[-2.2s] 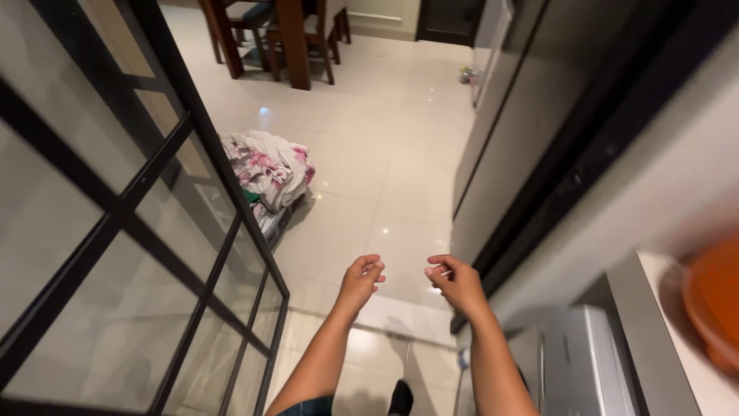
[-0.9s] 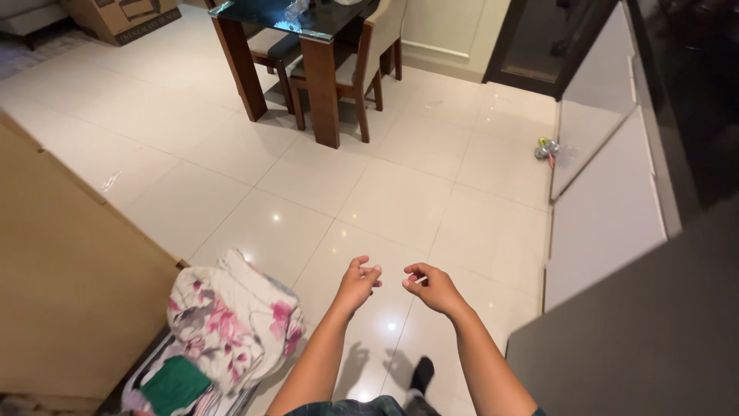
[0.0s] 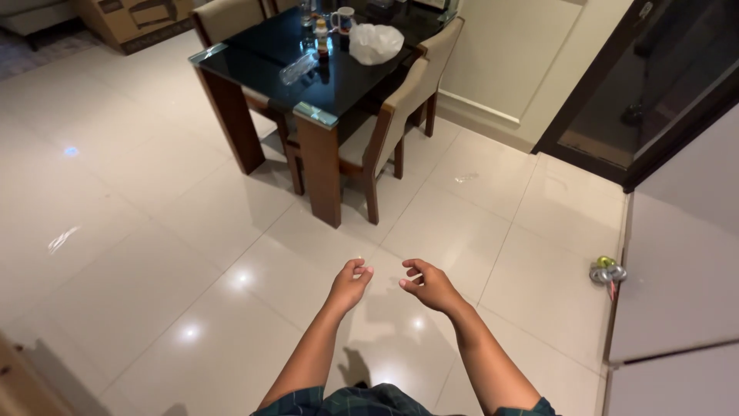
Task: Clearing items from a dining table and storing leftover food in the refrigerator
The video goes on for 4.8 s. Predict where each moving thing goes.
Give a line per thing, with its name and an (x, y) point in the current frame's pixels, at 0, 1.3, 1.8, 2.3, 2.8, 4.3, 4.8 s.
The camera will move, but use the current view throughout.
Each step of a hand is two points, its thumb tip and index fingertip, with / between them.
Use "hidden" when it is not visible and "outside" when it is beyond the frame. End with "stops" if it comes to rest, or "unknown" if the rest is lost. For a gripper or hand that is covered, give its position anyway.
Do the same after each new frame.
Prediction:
white plastic bag: (375, 43) (375, 43) (375, 46) (361, 55) (365, 53) (356, 27) (355, 25)
printed ceramic mug: (344, 20) (344, 20) (344, 20) (344, 20) (345, 15) (361, 4) (361, 4)
orange-brown scrap: hidden (318, 14) (318, 14) (318, 14) (318, 14) (317, 12) (351, 17)
left hand: (370, 270)/(361, 264) (374, 40)/(367, 53) (368, 57)/(358, 62) (346, 58)/(344, 66) (349, 47)/(346, 60) (343, 24)/(333, 26) (337, 22)/(337, 28)
right hand: (402, 285)/(404, 267) (409, 52)/(406, 49) (379, 32)/(378, 22) (371, 23)/(359, 23) (345, 20)/outside (318, 24)/(320, 20) (351, 21)/(349, 17)

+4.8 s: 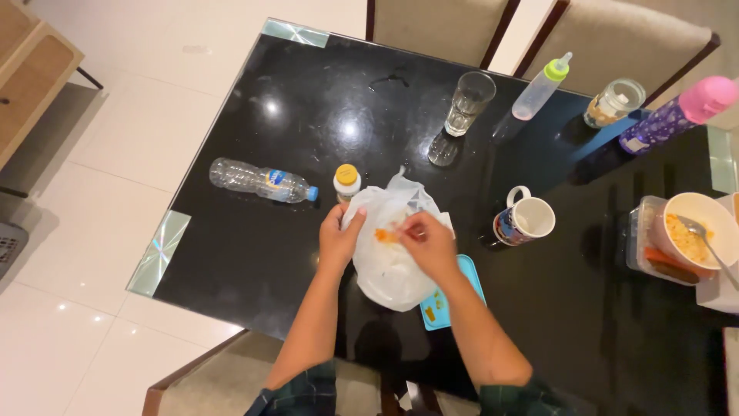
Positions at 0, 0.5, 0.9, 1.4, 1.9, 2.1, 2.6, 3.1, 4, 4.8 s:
white plastic bag: (395, 245) (343, 273) (346, 271) (362, 251) (356, 257) (357, 257) (352, 269) (378, 255) (358, 315) outside
clear plastic water bottle with blue cap: (263, 181) (263, 181) (263, 181) (257, 182) (366, 221) (391, 242) (357, 251) hidden hidden outside
orange-brown scrap: (385, 236) (337, 276) (327, 260) hidden hidden hidden hidden hidden hidden hidden
small red and white wrapper: (420, 208) (344, 293) hidden hidden hidden hidden hidden hidden hidden hidden
left hand: (363, 209)/(358, 213) (260, 230)/(270, 232) (284, 239)/(289, 249) (326, 295)/(311, 266) (290, 221)/(291, 221) (309, 213)/(315, 214) (317, 237)/(328, 242) (421, 310)/(417, 271) (346, 343)/(300, 284) outside
right hand: (395, 233)/(405, 226) (382, 317)/(388, 285) (389, 274)/(378, 253) (285, 212)/(278, 168) (408, 243)/(406, 199) (418, 263)/(420, 223) (368, 293)/(381, 252) (420, 276)/(419, 274) (331, 298)/(326, 294) outside

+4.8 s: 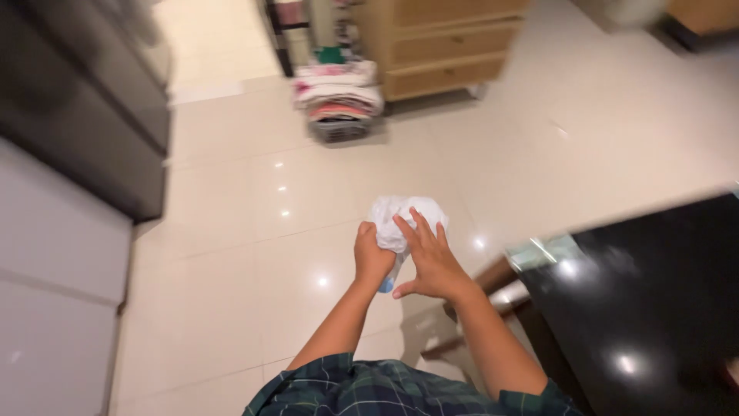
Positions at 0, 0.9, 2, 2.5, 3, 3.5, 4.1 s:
white plastic bag: (408, 224) (247, 59) outside outside outside outside outside
clear plastic water bottle with blue cap: (390, 275) hidden hidden hidden hidden outside outside
left hand: (396, 234)/(387, 235) (253, 78)/(251, 75) outside outside outside outside outside
right hand: (393, 301)/(396, 217) (254, 92)/(238, 49) outside outside outside outside outside

